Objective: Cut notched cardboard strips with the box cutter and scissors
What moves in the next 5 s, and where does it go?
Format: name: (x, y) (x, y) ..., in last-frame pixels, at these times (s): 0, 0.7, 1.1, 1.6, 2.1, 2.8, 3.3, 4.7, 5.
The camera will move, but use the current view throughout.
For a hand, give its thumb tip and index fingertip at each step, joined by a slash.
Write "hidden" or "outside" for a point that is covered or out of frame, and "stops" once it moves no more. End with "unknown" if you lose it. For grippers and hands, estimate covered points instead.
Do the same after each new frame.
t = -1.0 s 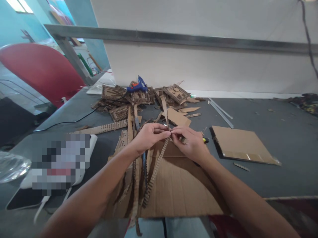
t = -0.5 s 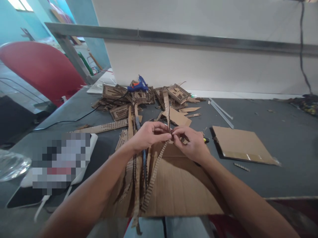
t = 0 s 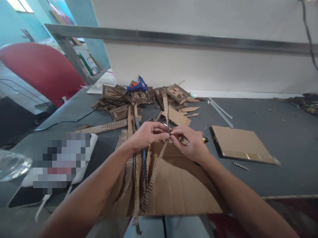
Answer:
long corrugated cardboard strip: (160, 157) (161, 157) (160, 158) (163, 157) (164, 157) (166, 158) (164, 159) (169, 158) (171, 158)
left hand: (171, 137)/(170, 133) (172, 137)/(170, 136) (172, 139)/(172, 136) (171, 137)/(170, 138) (171, 138)/(170, 139) (171, 138)/(169, 141) (170, 140)/(168, 142) (175, 135)/(172, 134) (172, 136)/(170, 136)

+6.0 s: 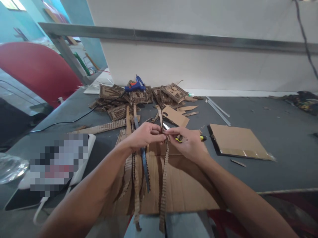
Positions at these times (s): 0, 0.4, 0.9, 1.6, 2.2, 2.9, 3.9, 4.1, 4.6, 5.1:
left hand: (168, 139)/(167, 139) (168, 137)/(170, 136) (168, 138)/(169, 138) (169, 139)/(168, 142) (168, 137)/(168, 140) (169, 140)/(168, 142) (168, 141)/(168, 146) (167, 142)/(169, 145) (169, 143)/(167, 145) (168, 144)/(163, 149)
right hand: (171, 136)/(166, 133) (171, 134)/(167, 131) (170, 135)/(167, 131) (170, 138)/(166, 138) (170, 137)/(165, 136) (171, 136)/(169, 139) (171, 136)/(169, 138) (170, 137)/(169, 139) (170, 139)/(164, 138) (172, 140)/(167, 142)

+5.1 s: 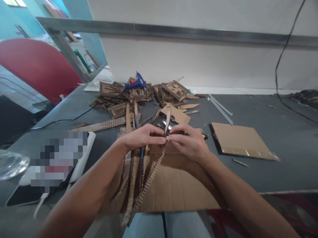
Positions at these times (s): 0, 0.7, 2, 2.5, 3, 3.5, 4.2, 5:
long corrugated cardboard strip: (160, 159) (159, 161) (153, 164) (153, 164) (159, 160) (160, 159) (157, 158) (165, 160)
left hand: (169, 142)/(163, 147) (168, 148)/(163, 151) (166, 151)/(164, 155) (167, 150)/(164, 153) (168, 140)/(164, 144) (170, 141)/(166, 144) (167, 141)/(166, 147) (171, 139)/(168, 143)
right hand: (172, 138)/(167, 141) (170, 142)/(169, 147) (168, 147)/(167, 151) (169, 144)/(167, 149) (165, 142)/(172, 136) (170, 134)/(170, 136) stops

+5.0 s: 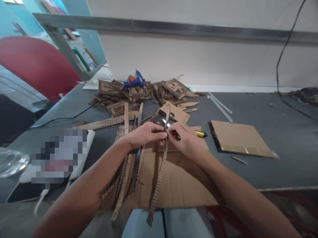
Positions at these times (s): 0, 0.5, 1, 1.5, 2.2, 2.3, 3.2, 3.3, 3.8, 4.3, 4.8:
long corrugated cardboard strip: (164, 157) (164, 157) (162, 156) (161, 158) (162, 158) (162, 159) (155, 162) (155, 162) (153, 164) (157, 163) (157, 162)
left hand: (170, 137)/(167, 141) (170, 132)/(169, 134) (170, 131)/(167, 134) (169, 136)/(164, 138) (168, 134)/(163, 140) (169, 135)/(164, 140) (168, 143)/(165, 147) (167, 144)/(165, 148) (161, 144)/(166, 147) (166, 147)/(167, 150) (167, 147)/(168, 151)
right hand: (170, 133)/(168, 136) (172, 132)/(171, 135) (170, 132)/(168, 134) (170, 133)/(170, 136) (169, 133)/(167, 136) (169, 133)/(168, 137) (205, 108)/(206, 112) (213, 104)/(215, 108) unknown

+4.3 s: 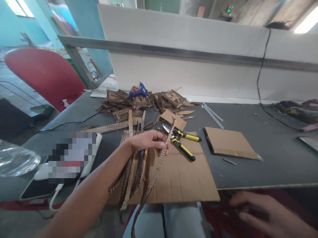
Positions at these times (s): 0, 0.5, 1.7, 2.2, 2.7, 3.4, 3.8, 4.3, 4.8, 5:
long corrugated cardboard strip: (160, 161) (160, 153) (162, 151) (163, 154) (165, 156) (170, 149) (170, 150) (172, 149) (189, 139) (180, 136)
left hand: (168, 147)/(168, 150) (169, 147)/(169, 151) (167, 130)/(163, 138) (159, 120)/(162, 126) (164, 124)/(164, 130) (167, 127)/(166, 133) (169, 130)/(168, 135) (168, 128)/(166, 135) (154, 113)/(157, 122) (146, 106)/(147, 114)
right hand: (240, 212)/(234, 208) (173, 127)/(171, 118) (168, 139)/(163, 141) (196, 177)/(197, 182) (223, 194)/(220, 190) (167, 142)/(168, 143) (165, 145)/(170, 145) (169, 144)/(169, 146) (183, 133)/(178, 137) (179, 131)/(176, 136)

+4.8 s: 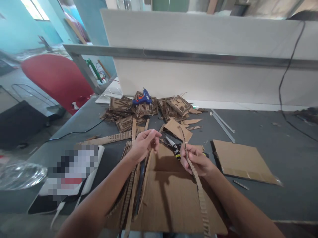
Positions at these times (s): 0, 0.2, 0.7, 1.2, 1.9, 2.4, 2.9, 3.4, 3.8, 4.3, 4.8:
long corrugated cardboard strip: (195, 173) (185, 169) (173, 158) (185, 165) stops
corrugated cardboard strip with shiny bluish backing: (143, 169) (143, 169) (143, 169) (143, 164) (140, 164) (135, 156) (131, 149) (149, 146) (126, 135) (175, 128) (191, 130)
small cardboard rectangle: (178, 130) (178, 130) (178, 130) (177, 129) (184, 117) (197, 124) (185, 115) (200, 129) (195, 143) (168, 145) (175, 139)
left hand: (157, 130)/(160, 137) (149, 122)/(149, 129) (143, 186)/(146, 193) (141, 211)/(144, 202) (117, 206)/(115, 200) unknown
right hand: (189, 155)/(183, 156) (183, 152)/(181, 154) (174, 137)/(173, 138) (182, 137)/(185, 127) (189, 119)/(187, 115) (200, 131)/(202, 129) (189, 119)/(183, 112) (204, 127)/(206, 125) (203, 138)/(202, 135) (174, 137)/(176, 134) (181, 132)/(181, 129)

